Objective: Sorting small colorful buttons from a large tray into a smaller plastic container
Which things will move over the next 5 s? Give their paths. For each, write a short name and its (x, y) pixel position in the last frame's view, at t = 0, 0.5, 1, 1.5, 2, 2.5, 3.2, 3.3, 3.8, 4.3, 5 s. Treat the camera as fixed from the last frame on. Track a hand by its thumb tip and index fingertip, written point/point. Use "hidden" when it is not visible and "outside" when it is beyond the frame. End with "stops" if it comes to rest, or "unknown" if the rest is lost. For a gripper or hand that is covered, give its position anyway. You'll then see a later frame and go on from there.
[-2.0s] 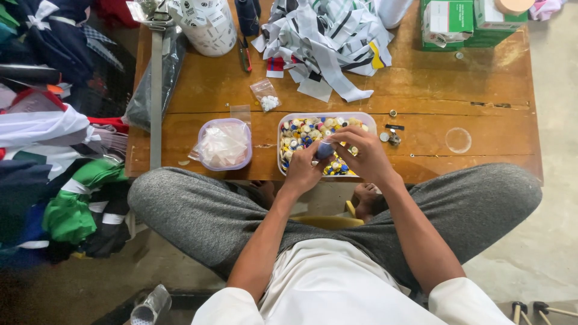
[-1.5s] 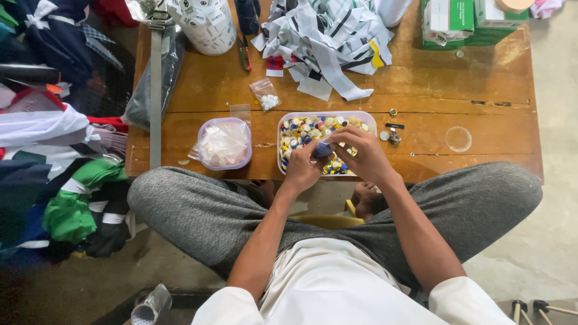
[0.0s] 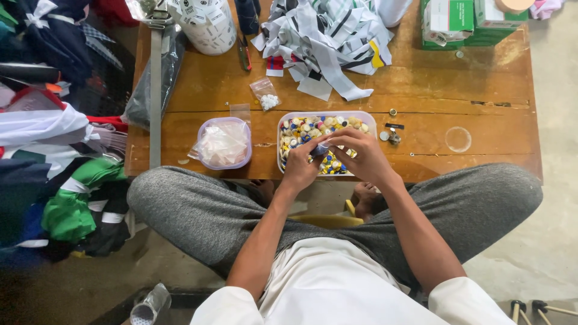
small clear plastic bag of blue buttons: (320, 151) (319, 151) (320, 151) (318, 151) (319, 148) (316, 146) (312, 145) (311, 145) (309, 145) (308, 144) (304, 140)
small cream button: hidden hidden hidden hidden hidden hidden (337, 141) (340, 137) (344, 133) (341, 128) hidden
left hand: (328, 152)/(331, 136) (336, 155)/(334, 144) (333, 152)/(332, 145) (332, 154)/(332, 146) (332, 151)/(327, 143) (330, 146)/(323, 140) (332, 144)/(320, 141) (331, 143)/(322, 141) (328, 143)/(317, 136) (327, 141)/(317, 135) (319, 136)/(314, 135)
right hand: (329, 147)/(326, 145) (331, 148)/(327, 143) (331, 149)/(325, 139) (329, 148)/(325, 142) (337, 140)/(329, 133) (329, 168)/(327, 144) (333, 144)/(334, 134) (338, 141)/(338, 132) (349, 137)/(339, 127) (351, 139)/(339, 122) (350, 136)/(341, 125)

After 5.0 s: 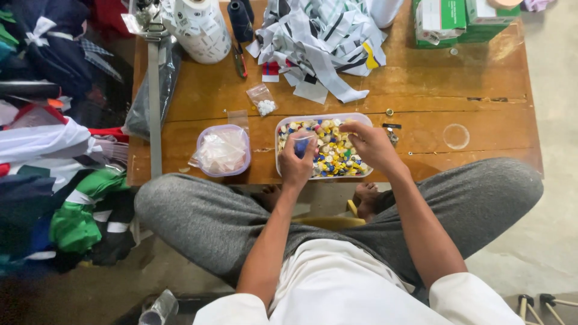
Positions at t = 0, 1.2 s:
right hand: (348, 138)/(338, 128) (331, 148)/(328, 139)

